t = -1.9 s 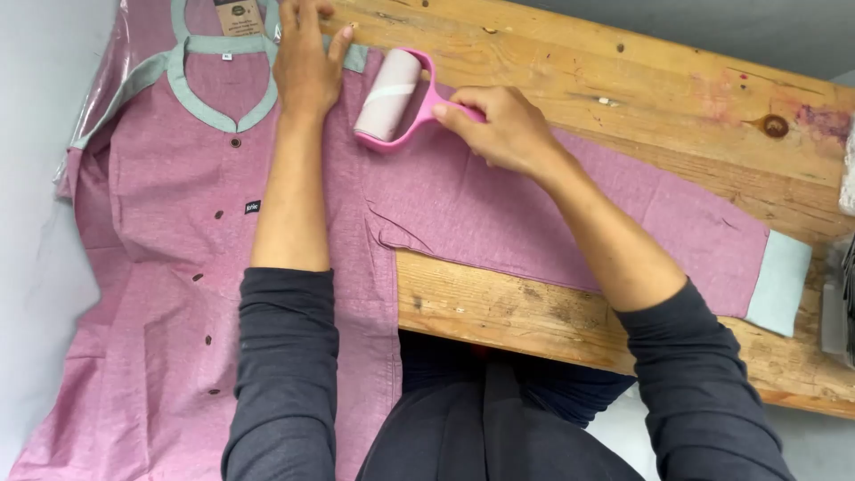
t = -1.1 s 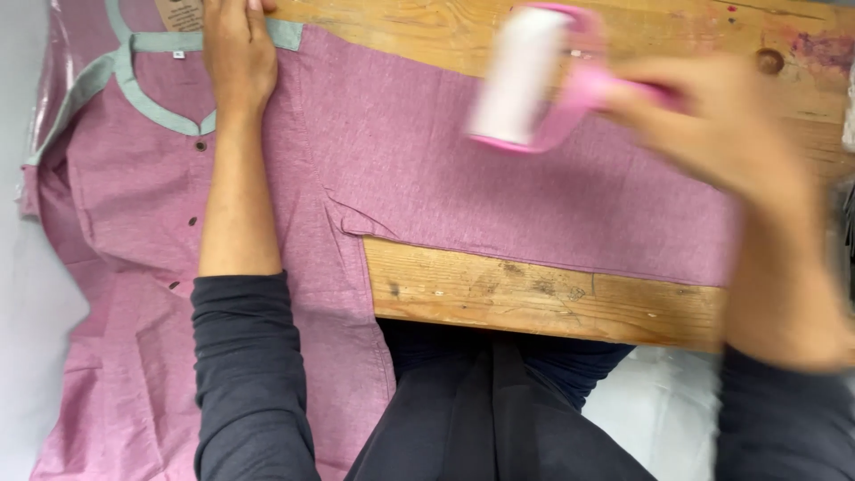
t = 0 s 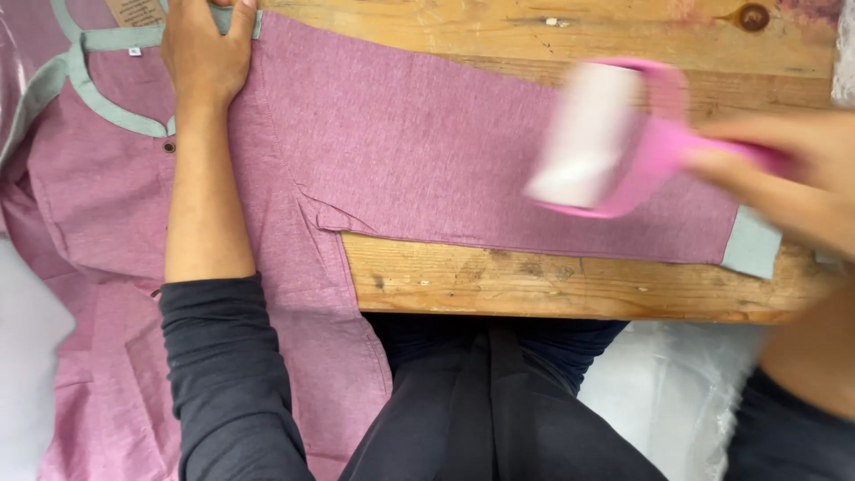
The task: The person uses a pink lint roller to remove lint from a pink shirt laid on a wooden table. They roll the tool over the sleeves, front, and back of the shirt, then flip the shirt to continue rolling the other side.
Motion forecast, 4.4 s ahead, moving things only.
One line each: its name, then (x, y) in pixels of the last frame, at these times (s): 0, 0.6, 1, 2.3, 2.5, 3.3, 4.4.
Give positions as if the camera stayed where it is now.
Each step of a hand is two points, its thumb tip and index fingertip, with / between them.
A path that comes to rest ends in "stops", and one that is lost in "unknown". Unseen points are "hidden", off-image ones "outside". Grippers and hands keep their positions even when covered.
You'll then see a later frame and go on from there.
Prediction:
pink lint roller: (635, 142) (611, 195) (665, 189) (292, 58) (327, 77) (358, 52) (397, 75)
right hand: (681, 159)/(676, 141) (643, 206)/(630, 206) (717, 209)/(708, 181) (330, 83)/(306, 40) (368, 105)/(339, 63) (400, 50)/(382, 40) (434, 75)/(416, 68)

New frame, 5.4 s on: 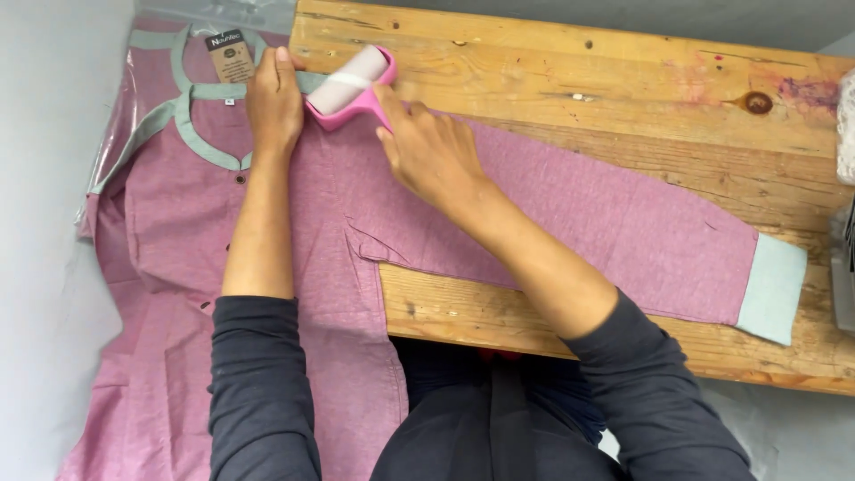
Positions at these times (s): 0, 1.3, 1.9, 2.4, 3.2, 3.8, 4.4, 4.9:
pink lint roller: (358, 94) (697, 268) (401, 210) (792, 302) (746, 255) (499, 157) (700, 216) (736, 233)
left hand: (279, 52)/(296, 70) (304, 60)/(293, 69) (305, 60)/(292, 68) (306, 60)/(292, 70) (342, 80)/(318, 83) stops
right hand: (382, 135)/(382, 87) (753, 310)/(731, 252) (434, 212)/(415, 192) outside/(850, 299) (809, 277)/(787, 247) (533, 159)/(515, 148) (756, 229)/(736, 208) (806, 251)/(779, 223)

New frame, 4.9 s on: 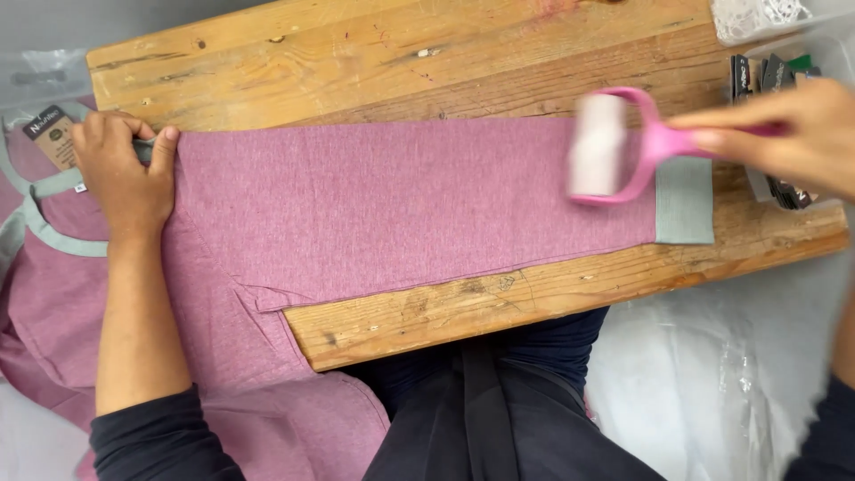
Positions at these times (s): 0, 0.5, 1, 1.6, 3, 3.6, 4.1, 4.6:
pink lint roller: (631, 146) (293, 208) (244, 212) (159, 176) (648, 178) (449, 152) (781, 125) hidden
pink shirt with pale green collar and cuffs: (216, 307) (216, 307) (216, 307) (216, 307) (216, 307) (216, 307) (220, 305) (291, 344)
left hand: (171, 126)/(145, 139) (59, 128)/(88, 127) (66, 127)/(112, 127) (79, 126)/(119, 127) (142, 125)/(145, 128) (138, 123)/(146, 128) (156, 121)/(148, 129) (239, 346)/(245, 342)
right hand: (699, 145)/(669, 120) (367, 228)/(335, 196) (320, 234)/(290, 190) (235, 170)/(230, 156) (690, 175)/(662, 156) (496, 155)/(475, 134) (806, 181)/(789, 159) unknown

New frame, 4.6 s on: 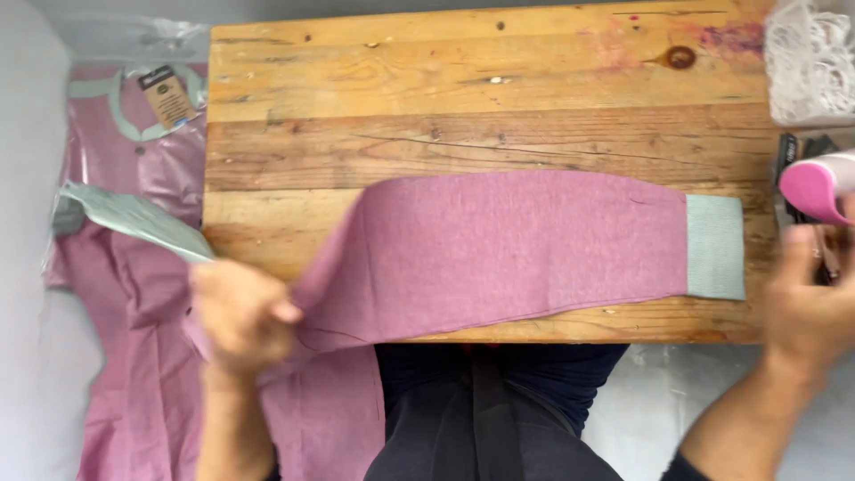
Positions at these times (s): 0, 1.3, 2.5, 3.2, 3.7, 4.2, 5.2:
pink lint roller: hidden (854, 164) (854, 164) (854, 164) (551, 158) (323, 153) (286, 212)
pink shirt with pale green collar and cuffs: (321, 314) (485, 356) (599, 280) (600, 264) (543, 246) (560, 253) (560, 253)
left hand: (285, 298)/(288, 297) (594, 368)/(611, 354) (273, 131)/(268, 89) (277, 167)/(260, 135) (235, 165)/(215, 147) (242, 118)/(229, 133) (214, 145)/(206, 106)

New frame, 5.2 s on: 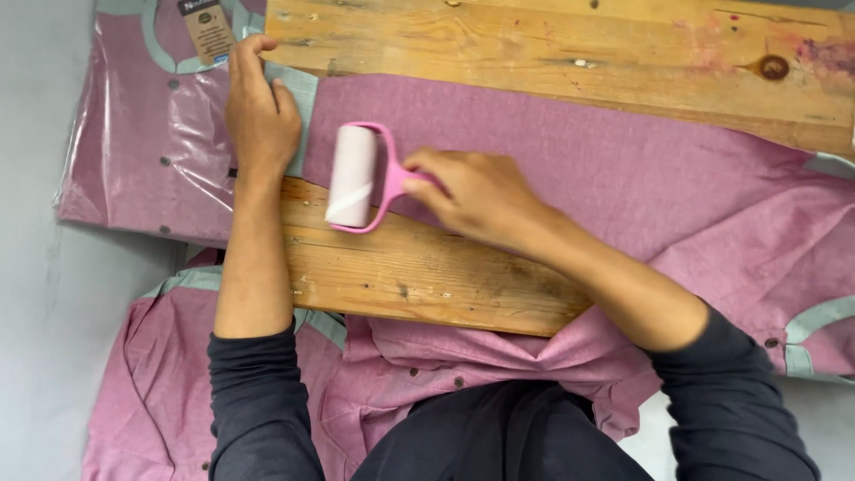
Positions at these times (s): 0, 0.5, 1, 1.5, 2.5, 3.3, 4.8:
pink lint roller: (374, 178) (728, 227) (374, 78) (773, 163) (833, 168) (811, 151) outside
left hand: (269, 91)/(270, 45) (269, 84)/(268, 38) (285, 72)/(281, 56) (284, 72)/(281, 56) (275, 72)/(266, 47) (267, 70)/(258, 49) (262, 87)/(254, 34)
right hand: (414, 185)/(414, 176) (778, 234)/(766, 219) (411, 83)/(397, 67) (818, 176)/(804, 145) outside/(849, 154) (807, 169)/(795, 134) (853, 177)/(838, 148)

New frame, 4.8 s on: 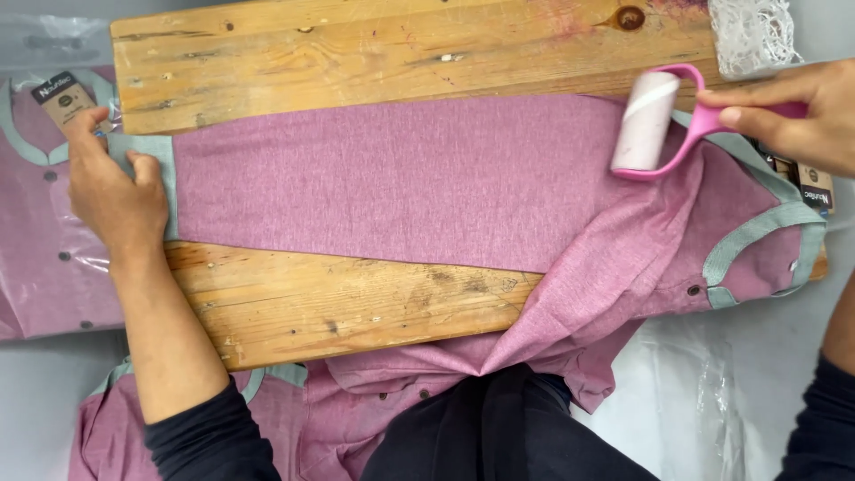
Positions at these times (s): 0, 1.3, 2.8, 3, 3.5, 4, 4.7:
pink lint roller: (675, 123) (372, 163) (556, 220) (334, 206) (444, 210) (401, 164) (556, 180)
left hand: (130, 164)/(101, 115) (119, 159)/(101, 117) (120, 154)/(95, 142) (120, 173)/(95, 134) (122, 168)/(98, 124) stops
right hand: (712, 113)/(694, 88) (420, 165)/(392, 147) (607, 234)/(574, 198) (386, 220)/(350, 186) (499, 221)/(464, 190) (450, 179)/(419, 149) (601, 190)/(568, 156)

